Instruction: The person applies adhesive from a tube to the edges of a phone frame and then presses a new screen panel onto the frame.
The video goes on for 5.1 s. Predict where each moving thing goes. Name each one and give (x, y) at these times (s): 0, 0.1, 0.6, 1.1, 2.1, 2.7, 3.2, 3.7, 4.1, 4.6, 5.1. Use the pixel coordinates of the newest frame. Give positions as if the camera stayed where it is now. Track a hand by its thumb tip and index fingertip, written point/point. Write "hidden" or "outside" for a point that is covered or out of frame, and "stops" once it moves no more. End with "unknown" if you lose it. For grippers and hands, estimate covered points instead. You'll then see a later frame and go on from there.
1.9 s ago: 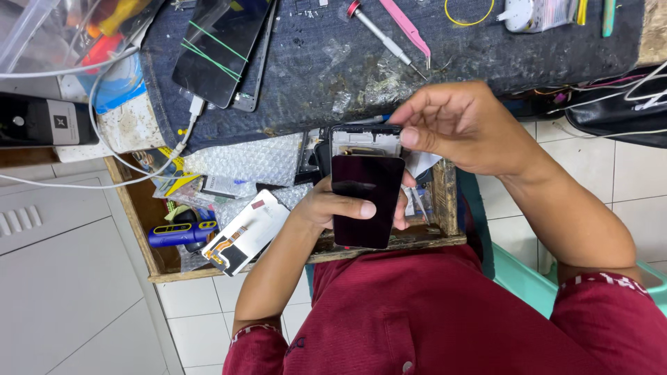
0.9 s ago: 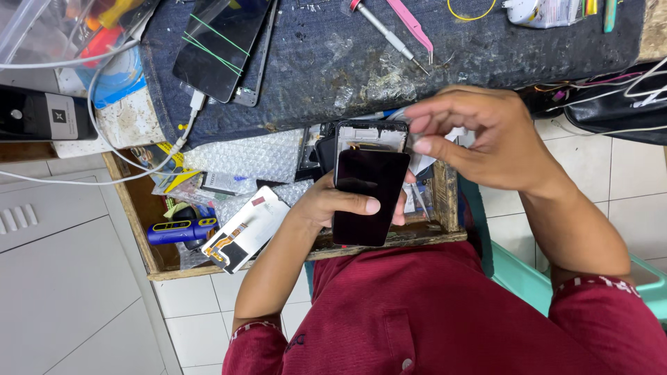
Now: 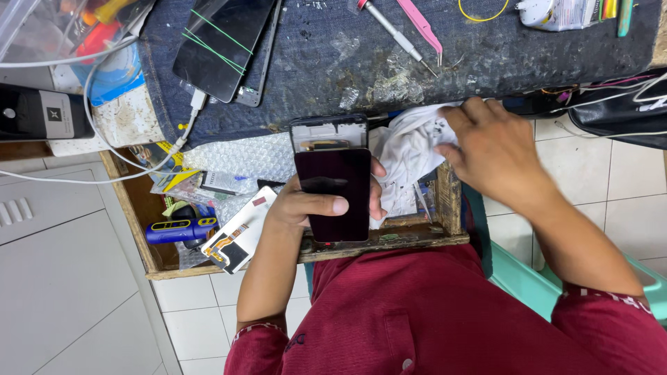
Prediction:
phone frame with loose black screen panel: (332, 183) (330, 183) (341, 192) (365, 187) (365, 229) (399, 263) (362, 210) (339, 203) (336, 204) (327, 167) (324, 132)
stained white cloth: (414, 148) (409, 149) (419, 142) (429, 137) (417, 156) stops
left hand: (343, 211)/(379, 173) (339, 211)/(376, 172) (344, 216)/(387, 181) (375, 210)/(399, 175) (387, 246)/(401, 193) (377, 189)/(390, 153) (300, 324)/(272, 153) (243, 262)/(299, 164) (268, 230)/(307, 164) (216, 164)/(270, 126) (218, 125)/(274, 91)
right hand: (437, 147)/(439, 114) (441, 137)/(444, 116) (448, 127)/(455, 126) (460, 120)/(462, 119) (375, 260)/(338, 290) (419, 257)/(409, 244) (379, 235)/(409, 175) (349, 238)/(387, 163) (353, 230)/(382, 162) (572, 3)/outside outside

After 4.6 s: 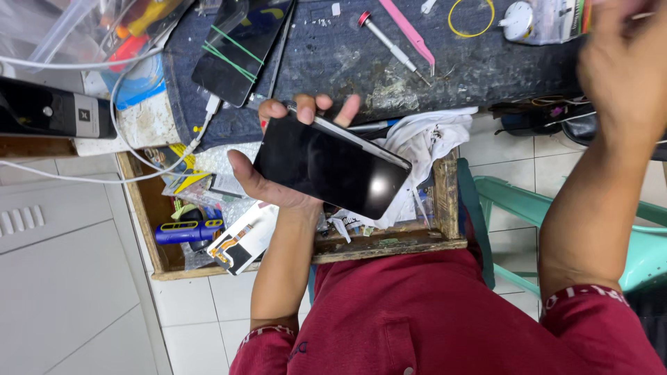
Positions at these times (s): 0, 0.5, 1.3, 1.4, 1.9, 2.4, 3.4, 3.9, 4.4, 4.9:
phone frame with loose black screen panel: (331, 162) (329, 131) stops
yellow and silver adhesive tube: (547, 21) (556, 25) (476, 142) (482, 147) (501, 137) (440, 82) (409, 97) (362, 95) (360, 98) (361, 100)
stained white cloth: (422, 151) (422, 151) (422, 151) (422, 151) (433, 147) (407, 145) (399, 177) stops
left hand: (229, 157)/(280, 123) (231, 123)/(284, 92) (229, 118)/(282, 90) (229, 119)/(282, 91) (232, 124)/(284, 96) (248, 122)/(290, 91) stops
right hand: (557, 16)/outside (603, 8)/(569, 2) (466, 145)/(489, 140) (472, 148)/(495, 145) (498, 146)/(511, 130) (438, 97)/(442, 80) (398, 104)/(403, 82) (355, 103)/(359, 82) (356, 104)/(359, 87) (365, 104)/(361, 90)

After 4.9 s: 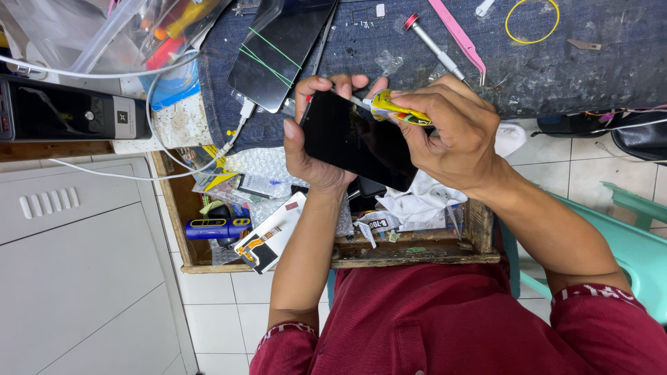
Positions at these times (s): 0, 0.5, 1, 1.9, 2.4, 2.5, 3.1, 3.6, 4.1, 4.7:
yellow and silver adhesive tube: (400, 110) (403, 113) (416, 118) (434, 129) (446, 135) (449, 136) (463, 133) (446, 132) stops
right hand: (402, 112)/(400, 99) (404, 116)/(404, 101) (415, 118)/(416, 106) (433, 128)/(436, 117) (446, 137)/(447, 123) (449, 137)/(449, 124) (449, 132)/(463, 120) (433, 131)/(444, 119) (432, 130)/(444, 118) (437, 131)/(449, 121)

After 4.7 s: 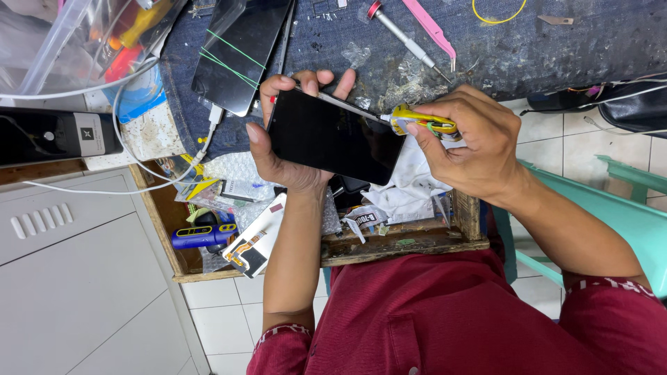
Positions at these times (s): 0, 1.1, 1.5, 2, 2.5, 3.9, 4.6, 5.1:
phone frame with loose black screen panel: (335, 135) (333, 135) (331, 145) (344, 159) (336, 146) (344, 132) stops
yellow and silver adhesive tube: (424, 123) (425, 123) (449, 161) (417, 170) (478, 149) (436, 108) (444, 116) (455, 119)
stained white cloth: (413, 181) (413, 181) (413, 181) (422, 139) (433, 170) stops
left hand: (249, 130)/(291, 95) (247, 130)/(290, 95) (230, 128)/(291, 98) (257, 120)/(324, 106) (237, 127)/(295, 99) (248, 134)/(289, 94) stops
right hand: (411, 122)/(421, 110) (414, 124)/(424, 110) (446, 169)/(434, 137) (418, 165)/(404, 155) (471, 153)/(455, 123) (422, 108)/(430, 93) (433, 115)/(444, 102) (441, 116)/(454, 106)

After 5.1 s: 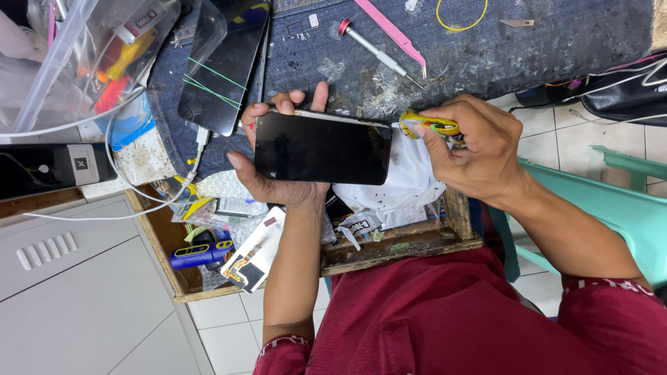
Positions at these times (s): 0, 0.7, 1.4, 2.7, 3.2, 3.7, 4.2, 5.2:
phone frame with loose black screen panel: (322, 147) (319, 172) (343, 221) (316, 214) (310, 189) (316, 188) (316, 186) (325, 188)
yellow and silver adhesive tube: (429, 126) (425, 182) hidden (453, 187) (365, 124) (353, 124) (353, 125) (368, 133)
left hand: (230, 159)/(267, 115) (210, 197)/(255, 143) (297, 322)/(299, 216) (289, 262)/(357, 168) (272, 219)/(351, 136) (283, 219)/(355, 131) (279, 214)/(355, 130) (311, 228)/(346, 139)
right hand: (417, 125)/(428, 114) (398, 209)/(417, 138) (367, 227)/(389, 176) (439, 198)/(448, 176) (351, 130)/(357, 112) (338, 126)/(342, 115) (345, 123)/(345, 114) (358, 132)/(367, 124)

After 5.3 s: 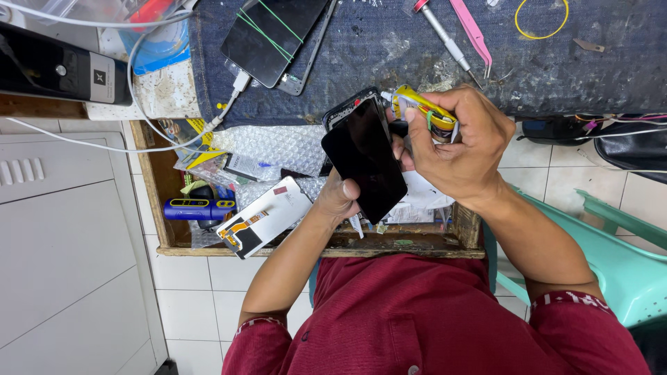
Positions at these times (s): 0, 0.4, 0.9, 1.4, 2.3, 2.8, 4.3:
phone frame with loose black screen panel: (364, 157) (363, 157) (364, 157) (364, 156) (364, 156) (364, 156) (344, 193)
yellow and silver adhesive tube: (424, 111) (426, 113) (428, 119) (432, 124) (435, 129) (434, 132) (607, 49)
left hand: (348, 192)/(390, 115) (351, 190)/(391, 114) (351, 189)/(391, 114) (351, 188)/(390, 117) (350, 189)/(396, 106) (350, 189)/(396, 107) (287, 238)/(407, 125)
right hand: (413, 107)/(430, 101) (412, 111)/(432, 107) (413, 116)/(433, 110) (415, 119)/(432, 117) (415, 124)/(432, 122) (416, 128)/(434, 123) (569, 42)/(617, 21)

